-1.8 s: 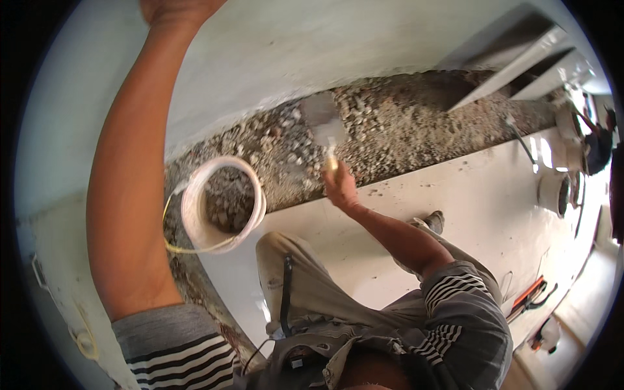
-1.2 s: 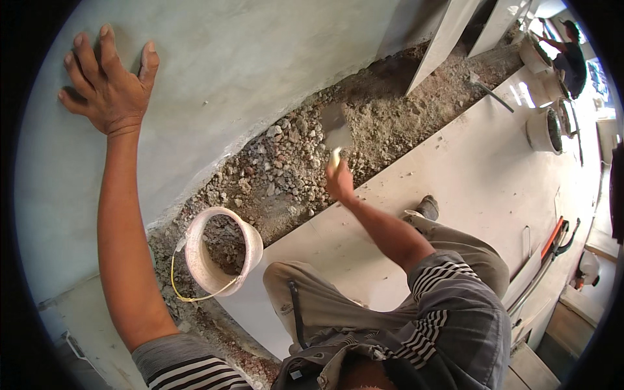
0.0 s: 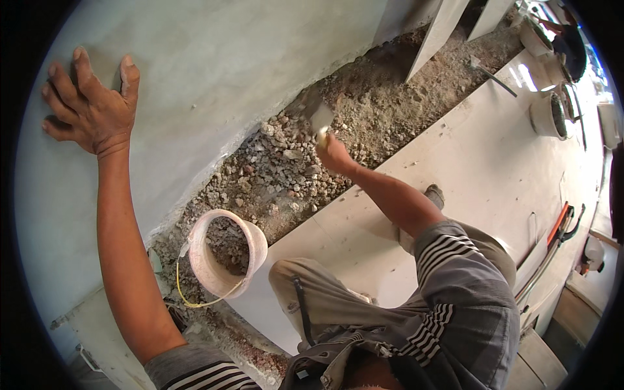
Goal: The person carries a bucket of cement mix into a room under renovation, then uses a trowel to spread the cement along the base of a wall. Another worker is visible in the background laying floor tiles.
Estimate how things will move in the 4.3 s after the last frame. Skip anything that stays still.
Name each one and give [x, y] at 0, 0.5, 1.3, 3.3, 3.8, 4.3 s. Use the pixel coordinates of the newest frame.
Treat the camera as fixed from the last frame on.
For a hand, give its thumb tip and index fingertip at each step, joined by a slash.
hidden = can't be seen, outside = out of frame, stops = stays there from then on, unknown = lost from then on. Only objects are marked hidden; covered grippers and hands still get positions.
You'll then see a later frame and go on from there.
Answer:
trowel with wooden handle: [322, 122] [321, 142] [325, 150] [332, 174] [249, 206] [316, 148]
right hand: [321, 150]/[324, 142] [331, 168]/[330, 163] [334, 173]/[342, 165] [329, 198]/[334, 197] [284, 235]/[283, 217] [319, 177]/[326, 169]

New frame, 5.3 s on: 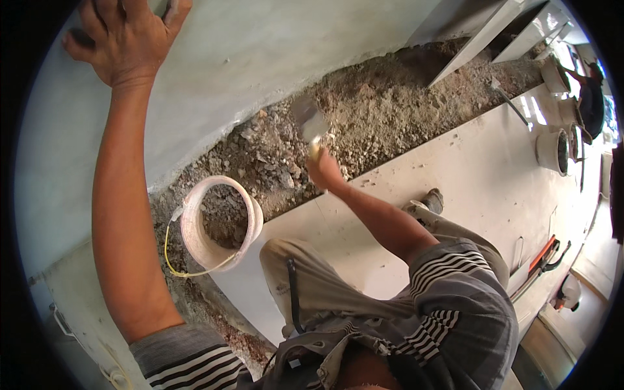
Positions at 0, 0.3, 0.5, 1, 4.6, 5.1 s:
trowel with wooden handle: [313, 130] [288, 149] [341, 123] [341, 125] [276, 140] [280, 146]
right hand: [310, 157]/[320, 154] [292, 179]/[300, 170] [328, 157]/[339, 155] [336, 153]/[345, 151] [275, 173]/[283, 163] [310, 171]/[309, 158]

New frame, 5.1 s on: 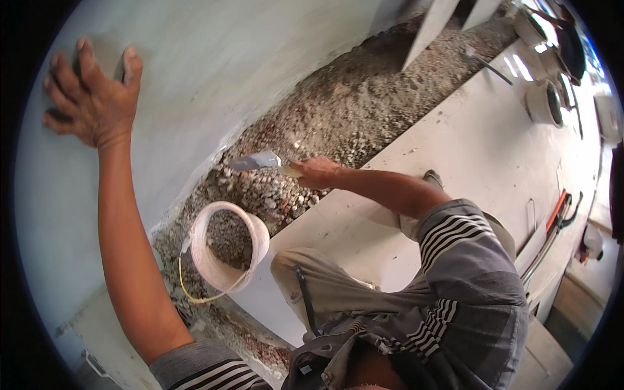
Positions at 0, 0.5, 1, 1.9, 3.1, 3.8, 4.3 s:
trowel with wooden handle: [268, 162] [363, 108] [382, 102] stops
metal hammer: [488, 66] [488, 66] [488, 66] [488, 66] [293, 181] [286, 121] [292, 138]
left hand: [132, 51]/[94, 41] [124, 58]/[81, 53] [112, 67]/[65, 72] [81, 106]/[59, 104] [137, 156]/[90, 168] [139, 164]/[95, 168] [141, 163]/[96, 171]
right hand: [303, 180]/[300, 168] [394, 127]/[388, 117] [409, 94]/[408, 89] [484, 72]/[486, 68] [300, 163]/[294, 159] [296, 118]/[299, 110] [307, 128]/[304, 124]

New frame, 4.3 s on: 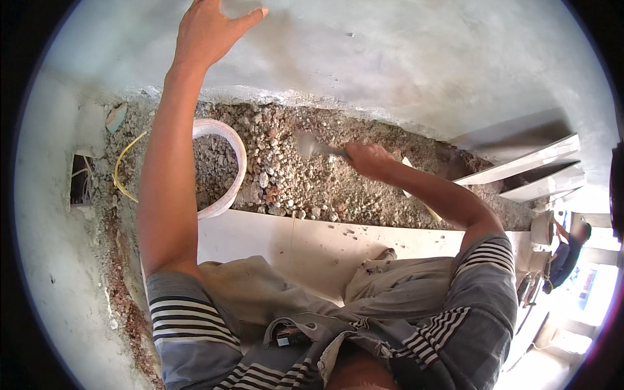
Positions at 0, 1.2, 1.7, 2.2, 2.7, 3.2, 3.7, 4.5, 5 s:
metal hammer: [337, 151] [349, 148] [399, 147] [358, 132] [328, 139] [313, 140] [335, 119] [296, 145] [317, 129]
right hand: [352, 156]/[352, 151] [368, 150]/[372, 149] [389, 143]/[389, 140] [359, 142]/[366, 141] [332, 148]/[337, 149] [327, 145]/[326, 141] [336, 132]/[342, 126] [302, 147]/[311, 146] [321, 139]/[328, 137]

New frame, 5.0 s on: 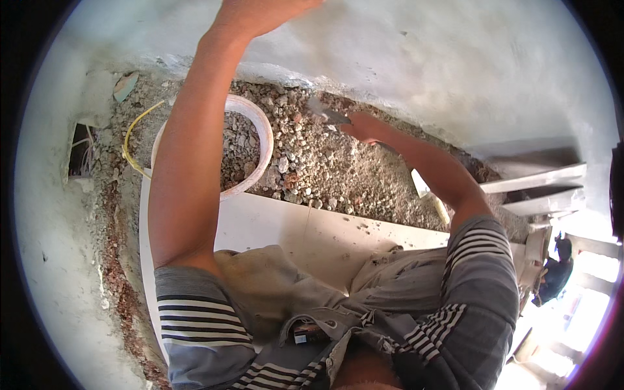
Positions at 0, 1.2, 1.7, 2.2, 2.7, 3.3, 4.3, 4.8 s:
metal hammer: [341, 119] [389, 160] [390, 171] [389, 180] [374, 179] [425, 162] [412, 171] [412, 165]
right hand: [345, 129]/[350, 128] [384, 162]/[377, 176] [385, 169]/[371, 177] [379, 176]/[367, 181] [370, 175]/[361, 185] [419, 161]/[415, 162] [409, 170]/[406, 177] [408, 164]/[402, 170]

